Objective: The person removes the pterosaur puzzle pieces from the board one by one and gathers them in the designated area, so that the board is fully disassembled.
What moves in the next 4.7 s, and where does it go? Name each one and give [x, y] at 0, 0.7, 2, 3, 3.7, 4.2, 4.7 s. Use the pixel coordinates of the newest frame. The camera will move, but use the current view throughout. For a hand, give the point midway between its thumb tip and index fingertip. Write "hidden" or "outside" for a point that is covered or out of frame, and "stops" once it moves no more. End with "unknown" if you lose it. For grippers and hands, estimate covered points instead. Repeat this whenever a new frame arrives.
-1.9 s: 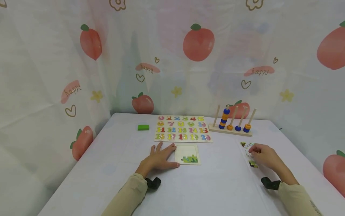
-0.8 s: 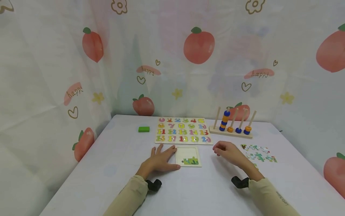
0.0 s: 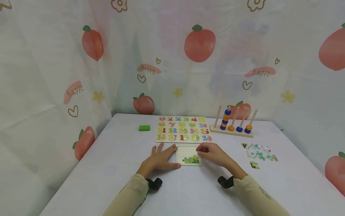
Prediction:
green jigsaw edge piece: [188, 160] [188, 160] [188, 161] [186, 159] [196, 157] [206, 155] [215, 154]
right hand: [202, 153] [196, 156] [197, 158] [195, 156] [205, 153] [213, 152] [222, 150]

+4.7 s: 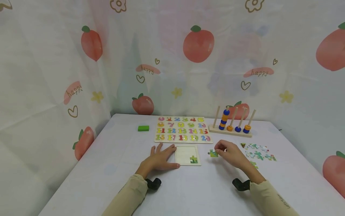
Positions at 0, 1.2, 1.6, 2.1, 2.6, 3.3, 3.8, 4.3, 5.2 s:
green jigsaw edge piece: [213, 154] [234, 153] [245, 152] [254, 154] [262, 158] [266, 162] [266, 164] stops
right hand: [220, 150] [242, 149] [252, 147] [262, 149] [271, 152] [275, 158] [274, 160] [266, 156] [238, 149]

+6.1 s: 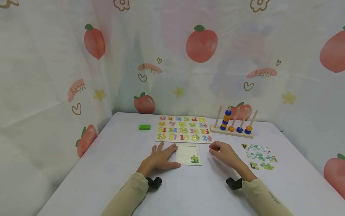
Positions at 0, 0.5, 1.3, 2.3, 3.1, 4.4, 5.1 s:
green jigsaw corner piece: [195, 160] [195, 160] [194, 158] [195, 159] [203, 157] [222, 155] [236, 158]
right hand: [215, 150] [203, 155] [199, 158] [201, 155] [208, 152] [228, 150] [241, 153]

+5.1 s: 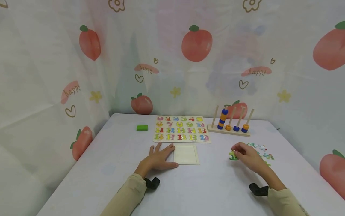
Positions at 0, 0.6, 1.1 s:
green jigsaw corner piece: [233, 155] [247, 156] [260, 157]
right hand: [238, 150] [252, 150] [264, 150]

